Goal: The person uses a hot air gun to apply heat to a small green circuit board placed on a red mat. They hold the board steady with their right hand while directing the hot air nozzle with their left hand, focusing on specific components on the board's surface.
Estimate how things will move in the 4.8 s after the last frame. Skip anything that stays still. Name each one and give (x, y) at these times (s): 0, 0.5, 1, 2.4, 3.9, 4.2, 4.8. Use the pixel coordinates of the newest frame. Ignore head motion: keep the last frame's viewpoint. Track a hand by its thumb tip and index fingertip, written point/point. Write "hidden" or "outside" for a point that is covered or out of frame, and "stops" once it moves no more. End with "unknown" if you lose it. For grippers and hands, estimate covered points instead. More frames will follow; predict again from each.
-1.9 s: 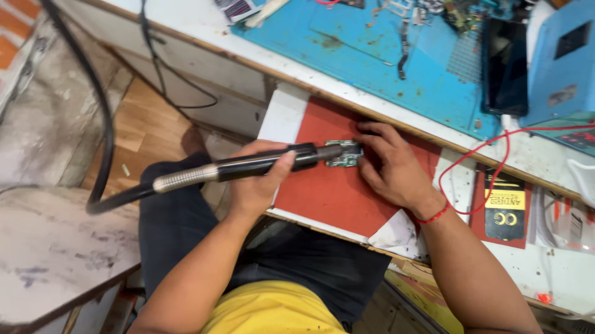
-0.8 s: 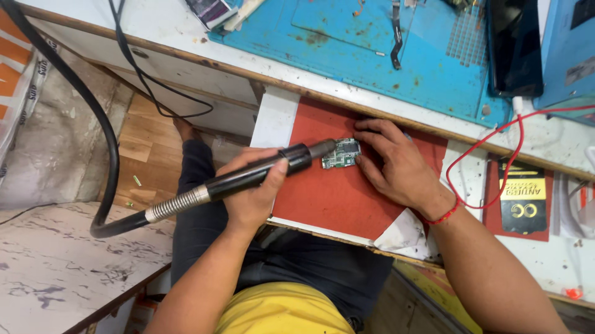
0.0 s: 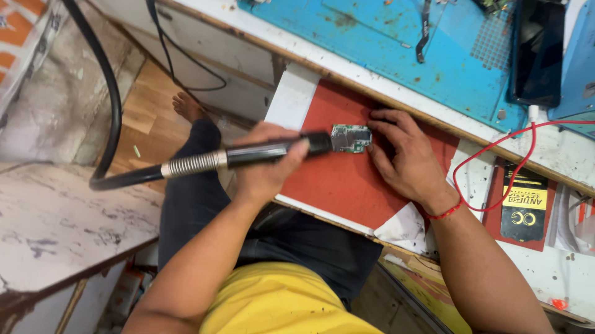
left hand: (302, 147)/(293, 137) (305, 145)/(298, 136) (301, 144)/(292, 135) (307, 152)/(298, 137) stops

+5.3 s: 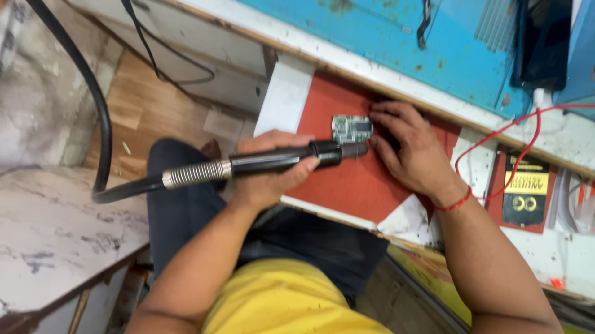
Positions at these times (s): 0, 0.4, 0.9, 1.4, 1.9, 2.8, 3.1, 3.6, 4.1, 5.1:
black hot air gun: (265, 162) (253, 156) (249, 161) (247, 148) (250, 145) (256, 148) (256, 154) stops
left hand: (311, 156)/(302, 137) (303, 153)/(295, 136) (295, 147)/(285, 133) (294, 140)/(286, 126) (301, 141)/(292, 126) (304, 141)/(297, 129) (302, 142)/(293, 129) (307, 148)/(296, 131) (303, 151)/(293, 134) (302, 149)/(292, 132)

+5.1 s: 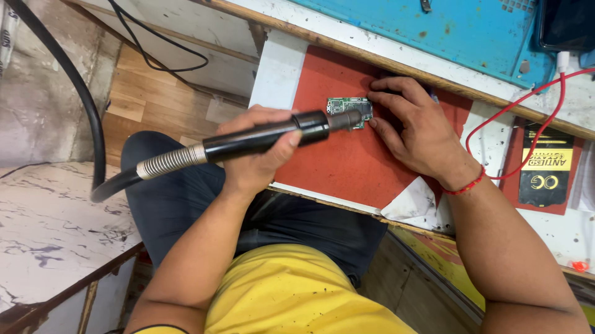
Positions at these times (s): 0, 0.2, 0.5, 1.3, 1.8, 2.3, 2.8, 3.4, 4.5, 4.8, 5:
black hot air gun: (247, 142) (252, 144) (252, 144) (253, 142) (257, 148) (245, 138) (247, 132) (252, 135) (248, 135) (267, 163) (242, 116)
left hand: (298, 132)/(288, 115) (305, 137)/(295, 119) (302, 131)/(292, 115) (307, 138)/(296, 116) (307, 136)/(296, 118) (295, 121)/(284, 105) (301, 125)/(290, 110) (296, 123)/(288, 107) (300, 128)/(294, 115) (354, 165)/(336, 123) (321, 101)/(315, 96)
right hand: (374, 124)/(370, 95) (374, 124)/(370, 95) (374, 124)/(370, 94) (374, 124)/(370, 95) (374, 124)/(370, 95) (374, 120)/(372, 92) (374, 120)/(372, 92) (422, 183)/(418, 178) (371, 128)/(371, 86) (340, 146)/(342, 119) (361, 129)/(376, 90)

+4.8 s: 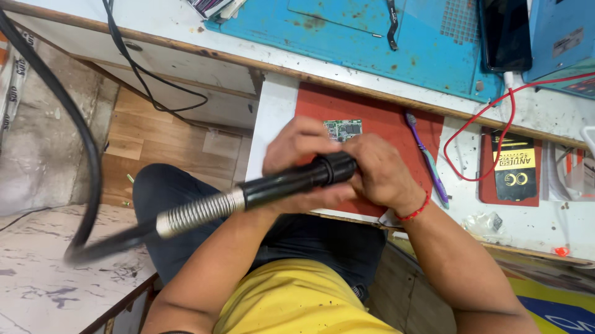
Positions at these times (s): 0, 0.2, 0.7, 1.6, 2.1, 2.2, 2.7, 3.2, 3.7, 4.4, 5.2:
black hot air gun: (274, 187) (247, 148) (246, 138) (250, 149) (251, 142) (254, 143) (246, 141) (254, 142) (240, 139) (245, 141) (252, 152)
left hand: (349, 182)/(330, 148) (315, 130)/(308, 126) (300, 124)/(297, 122) (310, 132)/(304, 121) (312, 132)/(308, 123) (310, 125)/(304, 117) (306, 126)/(300, 118) (308, 128)/(303, 119) (298, 120)/(293, 113) (308, 126)/(303, 117) (308, 140)/(306, 132)
right hand: (334, 167)/(333, 143) (350, 150)/(360, 116) (359, 139)/(355, 119) (358, 146)/(356, 125) (358, 140)/(357, 121) (360, 137)/(357, 120) (356, 137)/(354, 118) (356, 137)/(355, 117) (351, 137)/(349, 117) (356, 138)/(353, 118) (364, 146)/(364, 127)

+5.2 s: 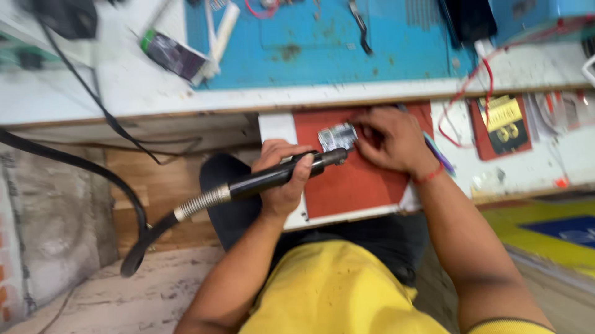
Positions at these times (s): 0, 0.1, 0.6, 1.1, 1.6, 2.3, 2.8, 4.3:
left hand: (310, 155)/(304, 147) (310, 156)/(304, 147) (309, 151)/(301, 141) (307, 144)/(297, 136) (312, 150)/(301, 140) (308, 157)/(299, 144) (308, 156)/(299, 141) (314, 164)/(305, 148)

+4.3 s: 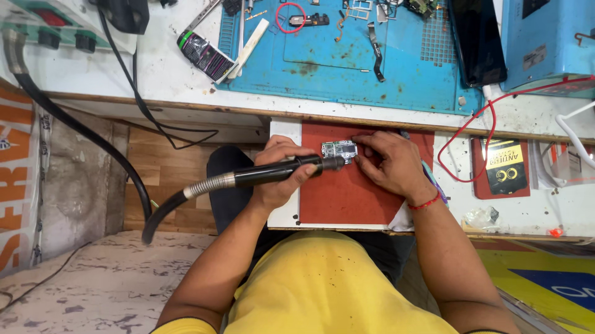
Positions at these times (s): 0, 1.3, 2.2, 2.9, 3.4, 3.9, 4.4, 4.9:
left hand: (318, 174)/(313, 158) (313, 162)/(306, 149) (319, 160)/(309, 145) (320, 166)/(312, 149) (320, 169)/(313, 151) (321, 168)/(313, 150) (319, 160)/(311, 144) (317, 162)/(308, 146)

